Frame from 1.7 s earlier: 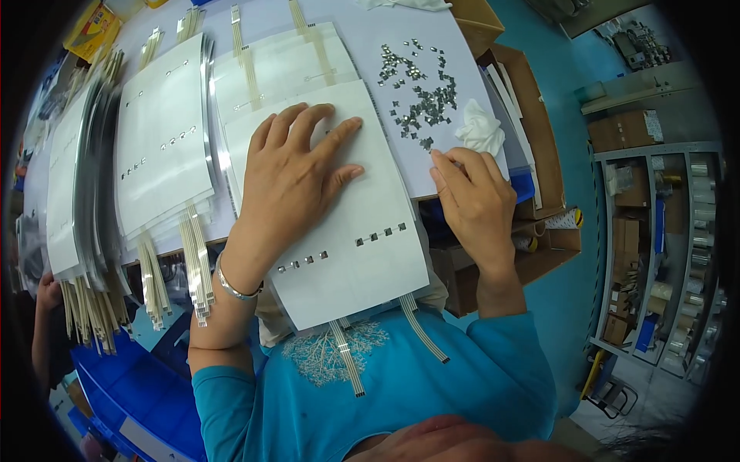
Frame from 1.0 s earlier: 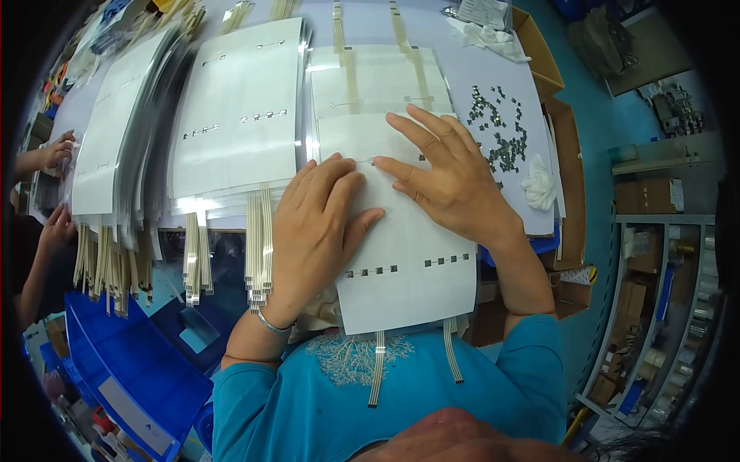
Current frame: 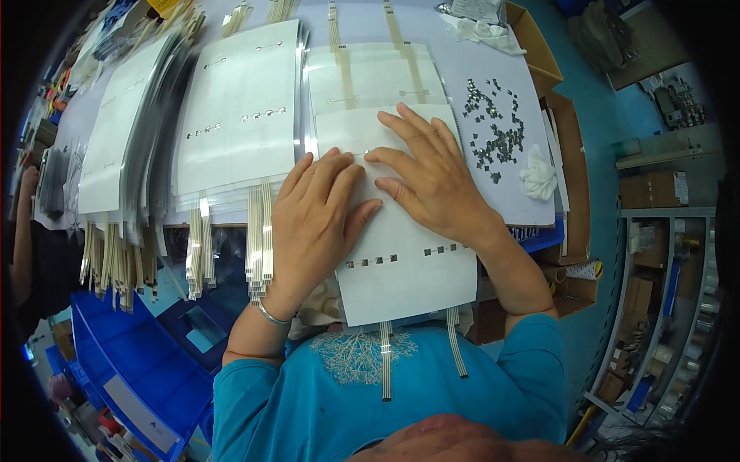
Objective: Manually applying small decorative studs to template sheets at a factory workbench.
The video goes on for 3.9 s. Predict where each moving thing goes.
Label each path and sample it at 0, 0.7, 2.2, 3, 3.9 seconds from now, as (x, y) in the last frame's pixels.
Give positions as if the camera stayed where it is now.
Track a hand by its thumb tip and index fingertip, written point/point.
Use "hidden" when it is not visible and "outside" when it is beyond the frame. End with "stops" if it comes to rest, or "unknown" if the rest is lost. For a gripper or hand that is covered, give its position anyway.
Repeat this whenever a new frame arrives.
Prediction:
left hand: (373, 200)/(356, 169) (373, 196)/(362, 153) (365, 207)/(360, 177) (368, 210)/(360, 177) (350, 181)/(339, 154)
right hand: (379, 183)/(371, 155) (505, 193)/(508, 179) (446, 183)/(434, 155) (415, 166)/(389, 129) (507, 256)/(504, 241)

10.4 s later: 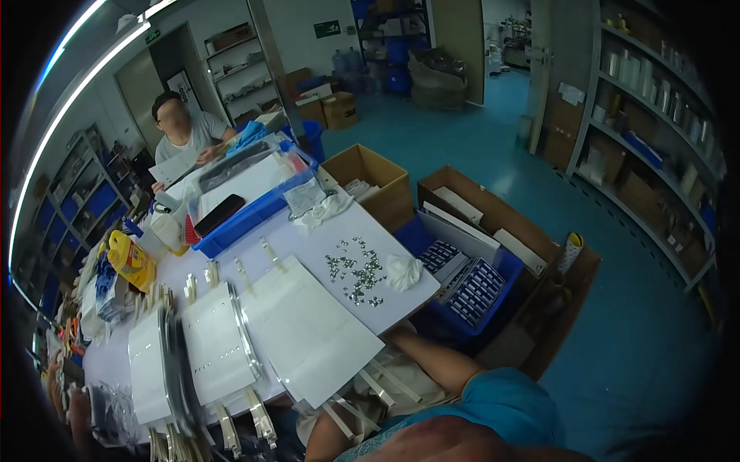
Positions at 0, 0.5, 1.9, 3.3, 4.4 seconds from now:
left hand: (426, 352)/(429, 329) (401, 398)/(396, 382) (382, 449)/(385, 435) (349, 372)/(331, 347) (336, 382)/(310, 369)

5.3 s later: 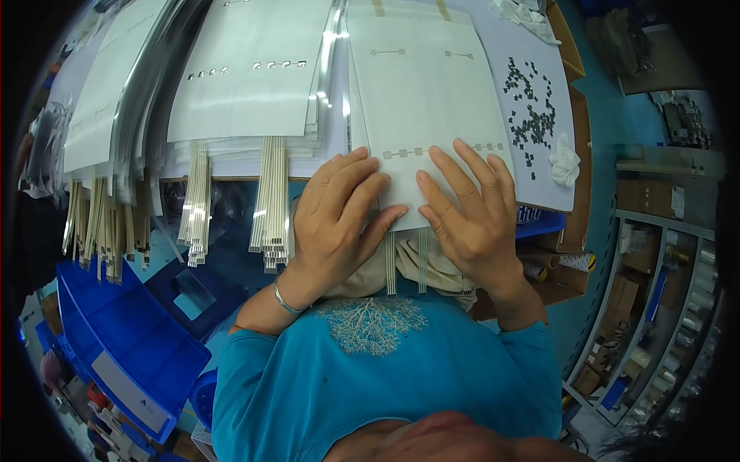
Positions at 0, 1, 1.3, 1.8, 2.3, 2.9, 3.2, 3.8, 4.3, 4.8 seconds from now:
left hand: (397, 207)/(382, 177) (383, 204)/(383, 176) (384, 204)/(383, 176) (378, 195)/(382, 149) (377, 194)/(377, 149) (379, 191)/(377, 145) (385, 193)/(372, 140) (398, 197)/(378, 160) (397, 196)/(376, 159) (391, 196)/(385, 154)
right hand: (428, 209)/(424, 179) (389, 194)/(398, 151) (425, 197)/(422, 171) (527, 194)/(536, 181) (526, 194)/(530, 182) (530, 193)/(533, 178) (534, 193)/(537, 175) (417, 185)/(411, 157) (413, 182)/(404, 158) (435, 178)/(411, 154)

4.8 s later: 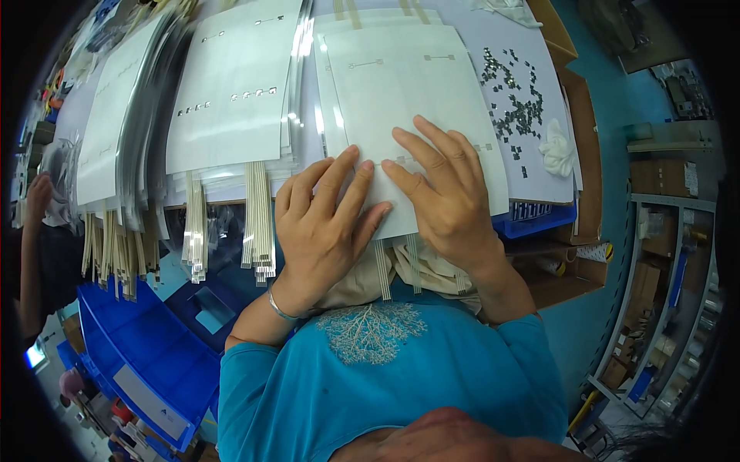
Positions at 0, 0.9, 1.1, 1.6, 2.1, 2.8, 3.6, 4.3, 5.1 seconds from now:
small square metal stud: (524, 173) (525, 169) (530, 179) (482, 174) (398, 161) (398, 161) (398, 161) hidden hidden
small square metal stud: hidden hidden hidden hidden (529, 166) (529, 166) (435, 158) (418, 157) hidden
left hand: (380, 204)/(367, 164) (377, 203)/(379, 158) (379, 199)/(380, 154) (392, 200)/(382, 150) (397, 203)/(381, 147) (402, 209)/(393, 155) (409, 204)/(390, 143) (416, 211)/(402, 151) (411, 206)/(402, 151)
right hand: (421, 181)/(393, 160) (520, 191)/(523, 176) (525, 190)/(528, 179) (485, 187)/(484, 168) (410, 189)/(405, 164) (529, 183)/(532, 167) (448, 183)/(446, 157) (514, 175)/(514, 160) (529, 178)/(533, 164)

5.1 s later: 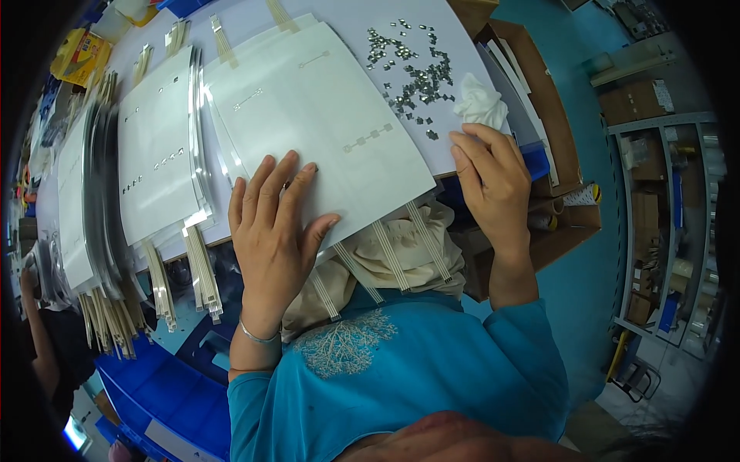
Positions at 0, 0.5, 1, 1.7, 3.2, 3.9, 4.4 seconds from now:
small square metal stud: (431, 134) (431, 134) (431, 134) (351, 151) hidden hidden hidden
small square metal stud: hidden hidden hidden hidden (443, 138) (363, 152) (361, 151)
left hand: (335, 217)/(309, 167) (334, 221)/(308, 167) (332, 218)/(314, 169) (338, 216)/(314, 163) (356, 212)/(342, 154) (367, 213)/(342, 152) (375, 212)/(350, 146)
right hand: (455, 147)/(455, 131) (466, 136)/(467, 119) (440, 139)/(433, 123) (373, 167)/(362, 146) (449, 151)/(447, 138) (373, 169)/(368, 154) (441, 150)/(440, 130)

